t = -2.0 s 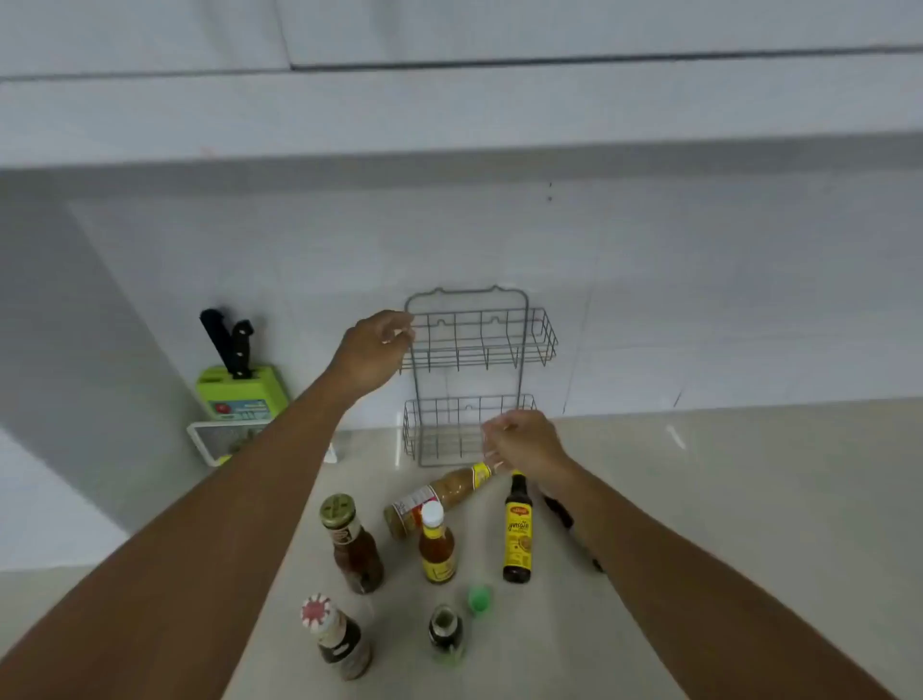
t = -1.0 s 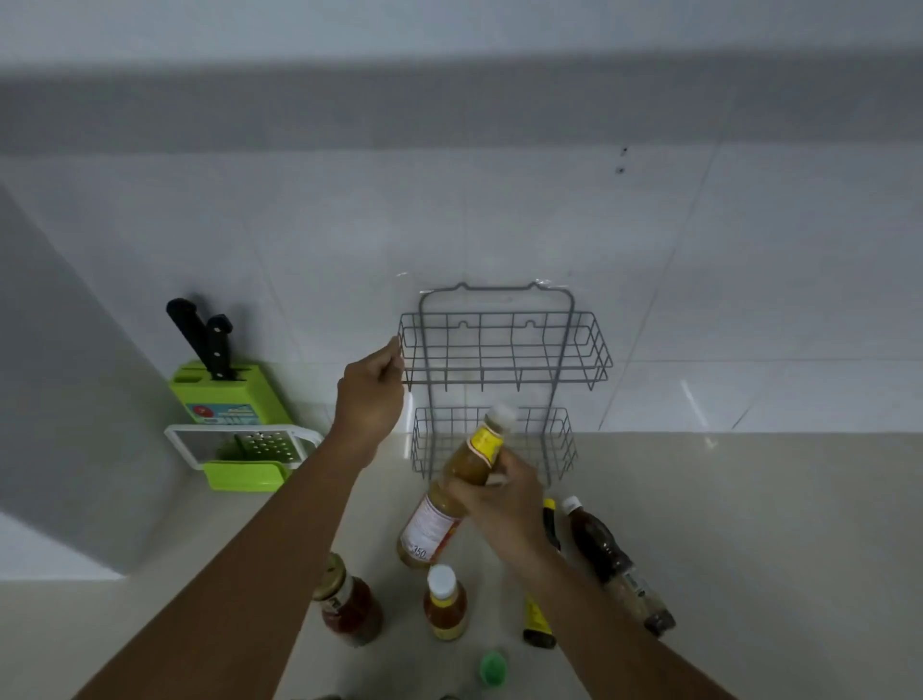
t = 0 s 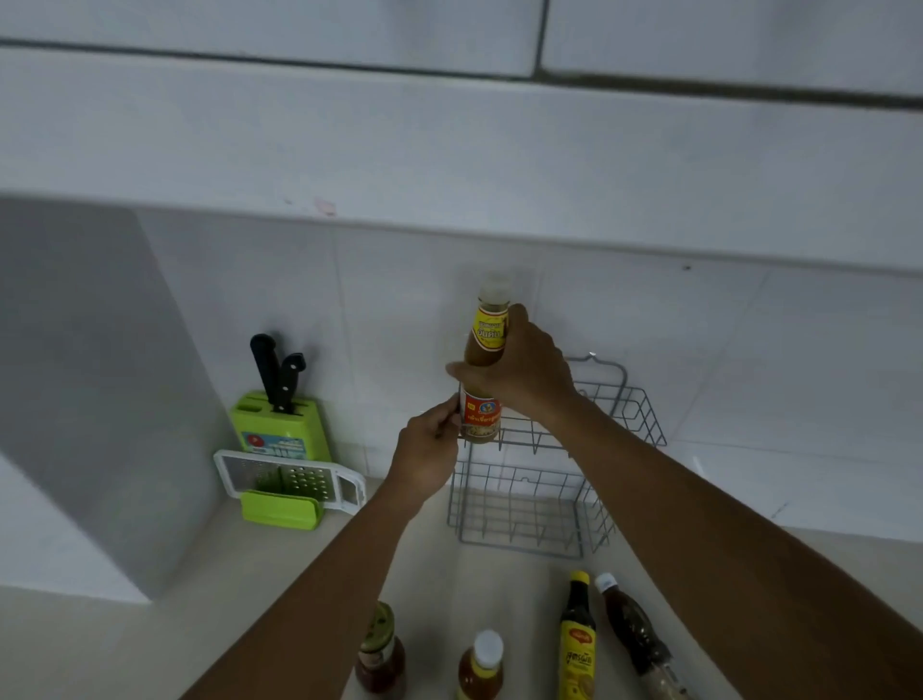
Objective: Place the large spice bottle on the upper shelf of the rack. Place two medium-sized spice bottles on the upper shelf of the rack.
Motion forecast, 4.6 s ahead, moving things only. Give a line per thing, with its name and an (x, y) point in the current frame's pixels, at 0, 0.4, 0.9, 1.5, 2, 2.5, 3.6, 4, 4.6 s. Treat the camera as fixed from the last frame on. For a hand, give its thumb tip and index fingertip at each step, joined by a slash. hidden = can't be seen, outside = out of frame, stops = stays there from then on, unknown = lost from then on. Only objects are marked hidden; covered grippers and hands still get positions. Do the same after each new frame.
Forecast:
dark Maggi bottle with yellow cap and label: (577, 645) (577, 645) (577, 645) (577, 645) (595, 650) (625, 400) (551, 393) (534, 391) (529, 389)
dark brown sauce bottle with white cap: (643, 645) (643, 645) (643, 645) (643, 645) (647, 651) (699, 466) (589, 386) (566, 386) (562, 386)
left hand: (455, 413)/(463, 392) (455, 414)/(460, 394) (469, 479)/(477, 487) (619, 603)/(594, 584) (611, 646)/(586, 619) (646, 406)/(624, 361) (561, 348)/(544, 349) (540, 344)/(521, 354) (543, 342)/(519, 348)
right hand: (449, 370)/(495, 334) (451, 382)/(481, 342) (482, 402)/(512, 351) (667, 593)/(670, 580) (652, 683)/(661, 664) (684, 498)/(697, 457) (576, 402)/(596, 359) (581, 402)/(573, 352) (570, 409)/(569, 362)

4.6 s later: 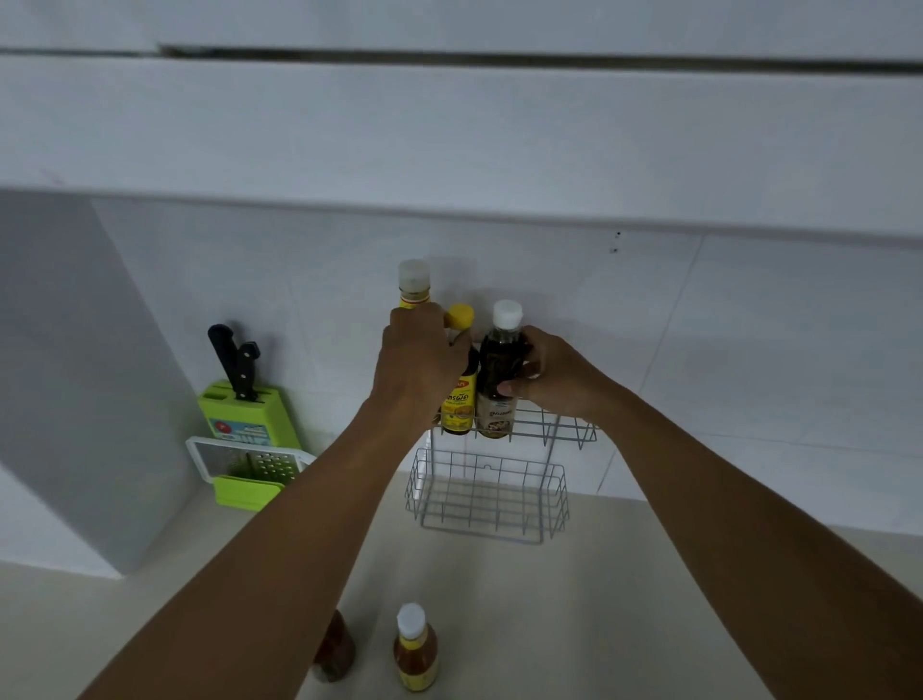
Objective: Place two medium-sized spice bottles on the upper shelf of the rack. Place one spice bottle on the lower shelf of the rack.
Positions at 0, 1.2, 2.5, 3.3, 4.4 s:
red sauce bottle with gold lid: (335, 645) (335, 645) (373, 481) (362, 455) (394, 455)
left hand: (466, 325)/(446, 332) (257, 668)/(294, 616) (381, 524)/(379, 481) (404, 497)/(381, 433) (386, 525)/(416, 495)
right hand: (503, 393)/(506, 347) (305, 623)/(285, 562) (419, 414)/(425, 441) (391, 425)/(414, 412) (409, 482)/(418, 460)

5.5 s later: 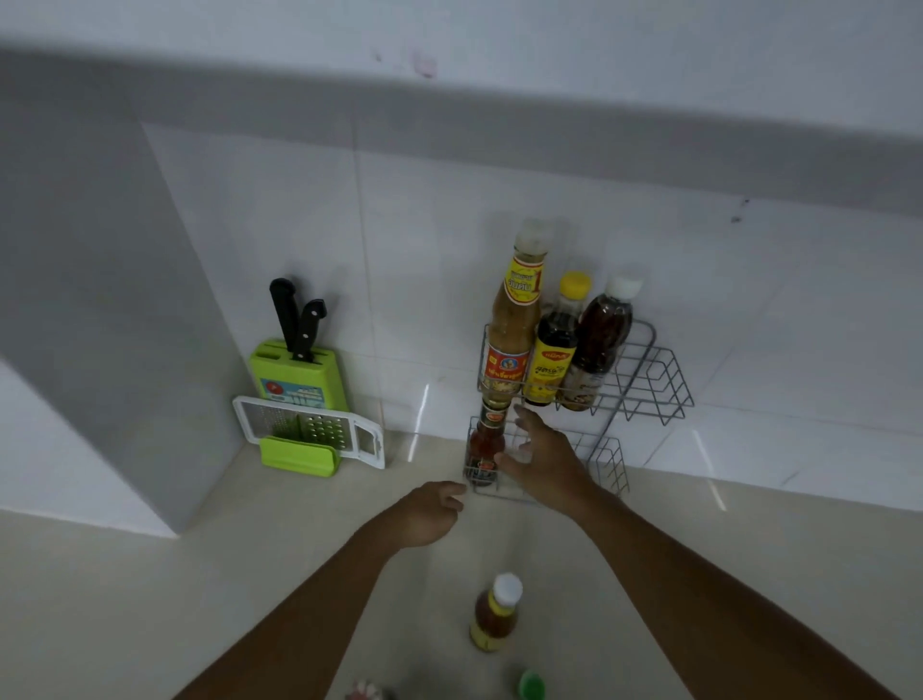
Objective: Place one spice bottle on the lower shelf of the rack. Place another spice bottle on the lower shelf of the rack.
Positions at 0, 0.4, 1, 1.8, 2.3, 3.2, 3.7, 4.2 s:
orange sauce bottle with white cap and yellow label: (496, 613) (496, 618) (531, 536) (580, 508) (586, 473) (541, 444) (519, 443) (538, 458)
left hand: (444, 520)/(459, 495) (459, 572)/(484, 535) (523, 601)/(541, 527) (564, 568)/(578, 497) (569, 521)/(550, 443) (484, 480)/(484, 456) (469, 482)/(484, 456) (474, 479)/(468, 464)
right hand: (494, 456)/(512, 410) (496, 627)/(492, 587) (590, 494)/(604, 508) (648, 440)/(667, 470) (591, 414)/(593, 444) (526, 451)/(537, 442) (503, 450)/(528, 442) (542, 491)/(560, 447)

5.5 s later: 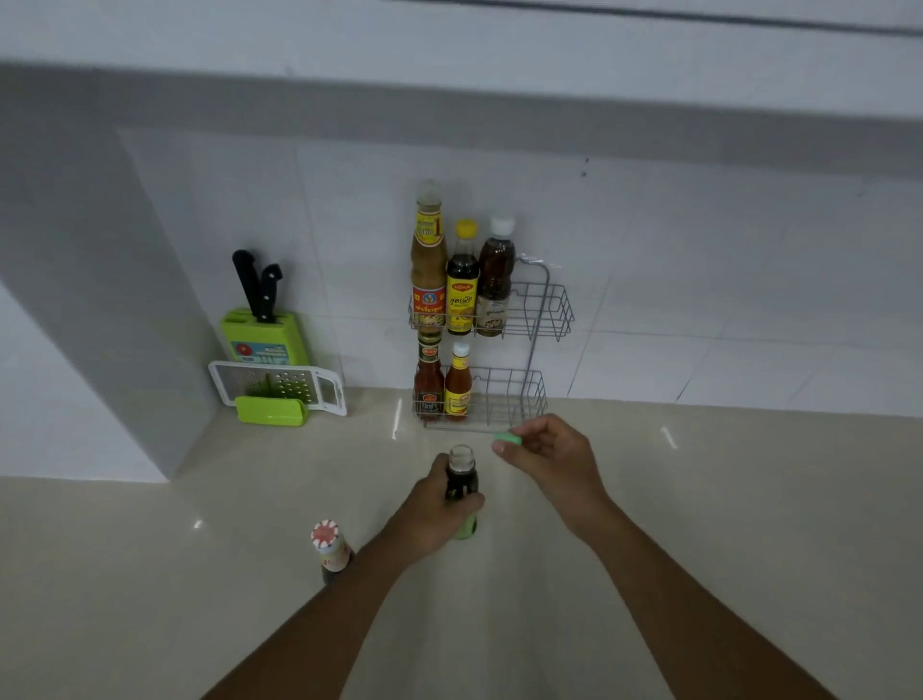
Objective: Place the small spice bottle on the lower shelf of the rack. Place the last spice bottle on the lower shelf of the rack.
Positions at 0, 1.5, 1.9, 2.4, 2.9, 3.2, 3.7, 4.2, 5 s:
small dark bottle with green label: (461, 494) (454, 371) (457, 386) (489, 363) (506, 367) (495, 374) (480, 389) stops
green bottle cap: (508, 439) (478, 354) (477, 364) (506, 331) (532, 351) (508, 360) (484, 372) stops
left hand: (483, 496)/(471, 470) (475, 398)/(465, 390) (479, 414)/(474, 403) (492, 414)/(482, 352) (452, 381)/(454, 364) (472, 359)/(465, 355) (464, 366)/(465, 358) (452, 364)/(458, 365) (323, 622)/(340, 567)
right hand: (497, 446)/(514, 437) (463, 319)/(496, 377) (482, 344)/(504, 380) (485, 362)/(487, 355) (515, 379)/(515, 354) (507, 386)/(501, 365) (493, 396)/(481, 366) (509, 405)/(501, 372) (335, 573)/(315, 523)

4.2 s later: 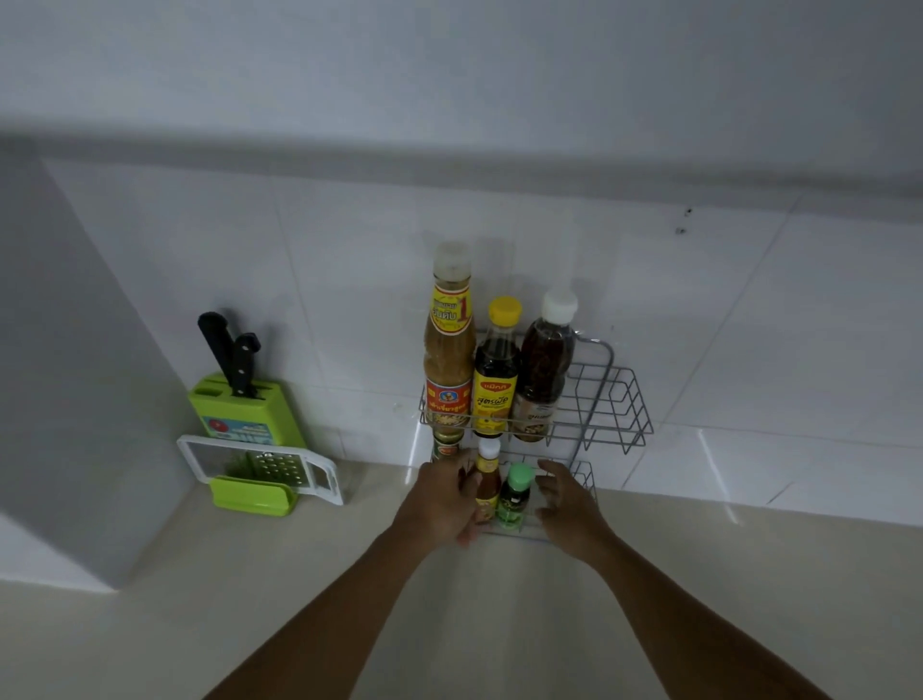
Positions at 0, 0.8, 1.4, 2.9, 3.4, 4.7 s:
dark sauce bottle with red and white cap: hidden outside outside (443, 611) (450, 662) (556, 488)
left hand: (476, 475)/(484, 475) outside outside (462, 616)/(446, 540) (487, 674)/(491, 582) (448, 520)/(446, 491)
right hand: (548, 519)/(539, 468) outside outside (528, 479)/(522, 515) (517, 492)/(514, 502) (553, 502)/(559, 488)

